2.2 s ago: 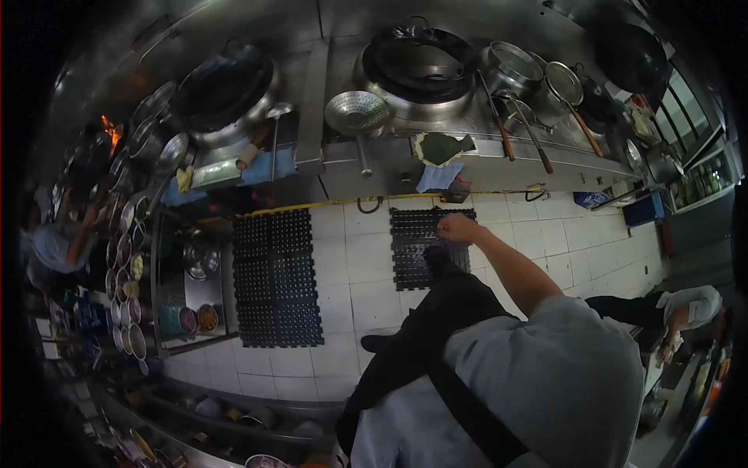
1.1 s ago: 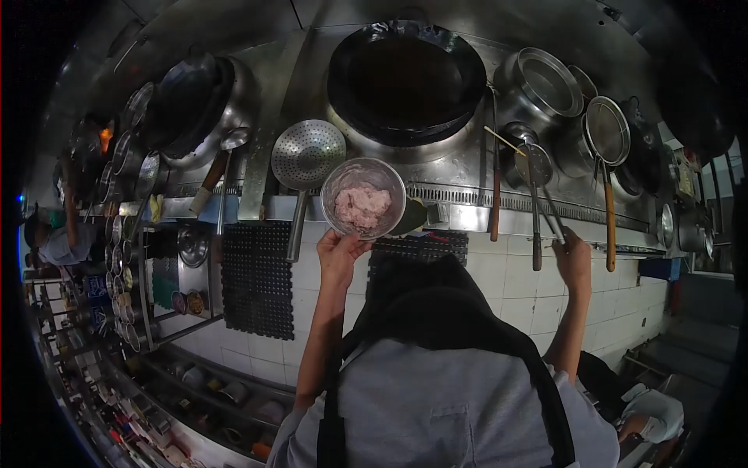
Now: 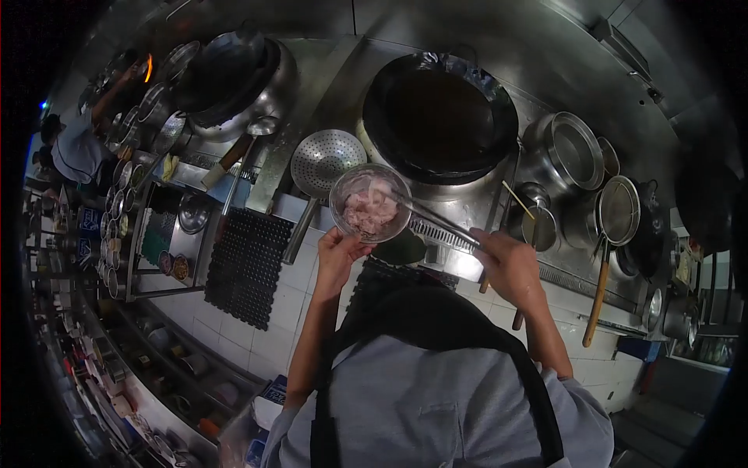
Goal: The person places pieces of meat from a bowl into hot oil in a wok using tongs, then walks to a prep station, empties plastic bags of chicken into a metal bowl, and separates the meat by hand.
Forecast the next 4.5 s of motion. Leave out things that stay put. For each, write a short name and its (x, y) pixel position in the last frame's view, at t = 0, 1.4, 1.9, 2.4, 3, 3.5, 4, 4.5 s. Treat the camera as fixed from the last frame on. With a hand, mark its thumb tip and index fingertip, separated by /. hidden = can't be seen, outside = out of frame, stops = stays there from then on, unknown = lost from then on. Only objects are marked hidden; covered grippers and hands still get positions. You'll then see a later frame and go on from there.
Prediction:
small steel bowl: (370, 202) (374, 220) (382, 226) (383, 226) (368, 201) (371, 202) (383, 202) (381, 202)
metal tongs: (435, 218) (541, 130) (536, 169) (616, 238) (484, 206) (414, 224) (450, 217) (445, 225)
raw meat pieces: (369, 208) (377, 227) (385, 232) (386, 232) (368, 205) (368, 205) (378, 209) (377, 206)
thin wooden stick: (518, 200) (518, 200) (518, 206) (570, 229) (542, 229) stops
left hand: (357, 235)/(359, 229) (360, 251)/(358, 245) (367, 253)/(364, 249) (367, 252)/(366, 247) (357, 233)/(358, 228) (357, 232)/(357, 234) (367, 231)/(369, 227) (365, 233)/(365, 229)
right hand: (479, 257)/(475, 234) (541, 170)/(548, 160) (510, 200)/(520, 200) (578, 228)/(580, 232) (500, 249)/(506, 230) (455, 250)/(454, 227) (478, 250)/(479, 228) (486, 246)/(485, 224)

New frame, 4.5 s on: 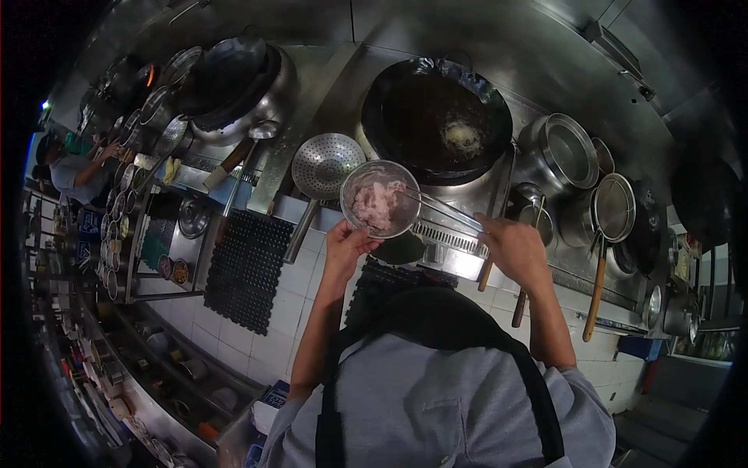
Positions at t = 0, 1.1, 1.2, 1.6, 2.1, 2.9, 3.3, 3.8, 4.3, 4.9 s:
metal tongs: (442, 212) (448, 178) (448, 169) (477, 151) (474, 146) (425, 200) (471, 147) (424, 196) (461, 155) (490, 159)
right hand: (482, 237)/(482, 217) (491, 217)/(491, 195) (493, 216)/(494, 192) (506, 185)/(507, 168) (496, 169)/(499, 158) (460, 217)/(457, 197) (498, 175)/(498, 158) (460, 208)/(460, 190) (502, 196)/(500, 176) (511, 187)/(514, 177)

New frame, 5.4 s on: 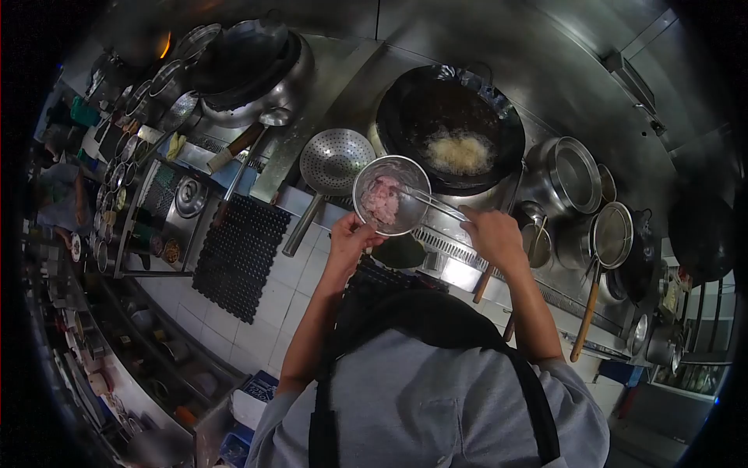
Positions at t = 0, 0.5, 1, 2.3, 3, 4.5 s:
small steel bowl: (392, 195) (384, 201) (382, 200) (375, 198) (366, 190) (371, 203)
metal tongs: (436, 205) (478, 150) (427, 205) (481, 153) (460, 153) (482, 151)
raw meat pieces: (381, 201) (382, 212) (381, 204) (373, 202) (379, 190) (458, 130)
right hand: (468, 228)/(467, 211) (494, 178)/(499, 166) (457, 228)/(455, 210) (500, 178)/(503, 167) (491, 182)/(491, 165) (499, 174)/(504, 162)

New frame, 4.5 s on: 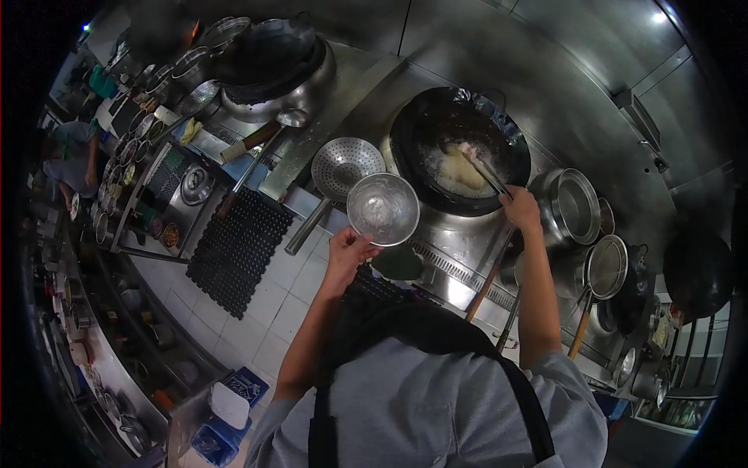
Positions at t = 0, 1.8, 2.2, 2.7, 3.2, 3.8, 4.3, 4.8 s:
small steel bowl: (382, 209) (151, 396) (112, 403) (97, 405) hidden hidden hidden hidden
left hand: (367, 234)/(365, 239) (169, 399)/(169, 399) (126, 393)/(127, 391) (305, 401)/(307, 401) (350, 400)/(349, 393) (480, 392)/(478, 390) (521, 425)/(519, 424) (595, 392)/(593, 389)
right hand: (503, 197)/(509, 187) (374, 338)/(379, 342) (350, 359)/(353, 366) (385, 396)/(386, 393) outside outside outside outside

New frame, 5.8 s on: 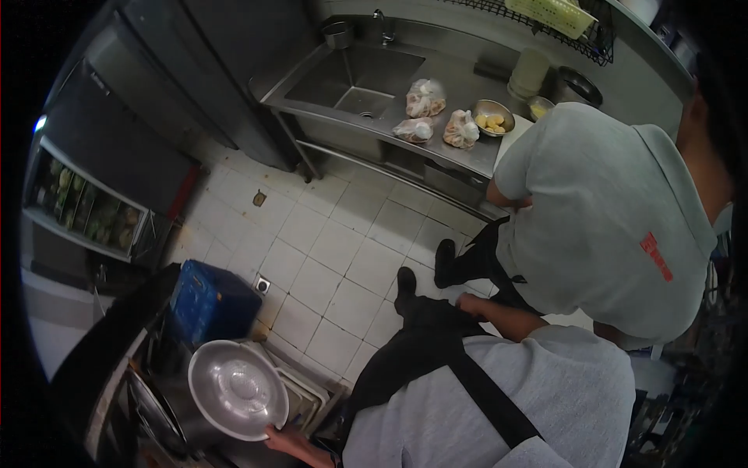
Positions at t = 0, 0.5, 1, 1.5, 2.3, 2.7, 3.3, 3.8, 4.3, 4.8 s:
large steel basin: (238, 390) (393, 171) (473, 172) (483, 161) (482, 110) stops
small bowl of peeled ginger: (492, 118) (492, 118) (492, 118) (483, 102) (462, 68) stops
knotted plastic bag of chicken: (460, 130) (460, 130) (460, 130) (460, 130) (454, 132) (459, 112) (471, 90) (445, 125) (450, 128) (450, 128)
knotted plastic bag of chicken: (414, 130) (414, 130) (414, 130) (414, 130) (414, 130) (414, 130) (414, 130) (422, 123) (450, 76) (462, 93)
left hand: (269, 424)/(268, 418) (356, 184)/(355, 175) (450, 100)/(456, 100) (459, 91)/(462, 94) (460, 117)/(460, 118) (463, 100)/(464, 100) (467, 76)/(470, 77) (419, 118)/(427, 111) (457, 72)/(459, 71) (469, 80)/(468, 81)
right hand: (457, 311)/(459, 310) (439, 203)/(432, 207) (466, 192)/(472, 198) (479, 178)/(481, 186) (477, 126)/(483, 134) (466, 102)/(471, 105) (477, 87)/(483, 88) (455, 116)/(460, 113) (454, 75)/(465, 65) (467, 88)/(469, 85)

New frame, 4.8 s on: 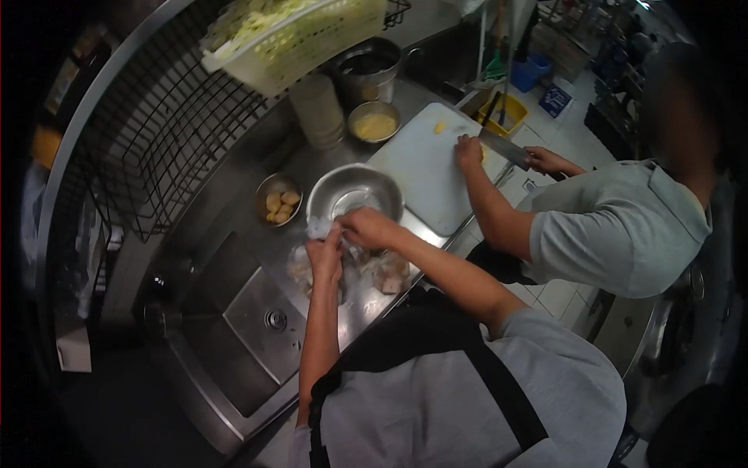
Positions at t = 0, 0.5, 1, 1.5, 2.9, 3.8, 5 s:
knotted plastic bag of chicken: (347, 240) (347, 225) (334, 220) (343, 221) (354, 218) (348, 219) (357, 236)
left hand: (337, 224)/(333, 222) (350, 218)/(343, 214) (314, 212)/(298, 204) (339, 217)/(334, 205) (334, 206)/(325, 199) (345, 221)/(341, 210) (361, 230)/(359, 235)
right hand: (348, 233)/(340, 225) (344, 210)/(342, 202) (356, 219)/(344, 197) (356, 204)/(351, 197) (347, 194)/(344, 197) (359, 226)/(361, 220) (363, 228)/(368, 222)

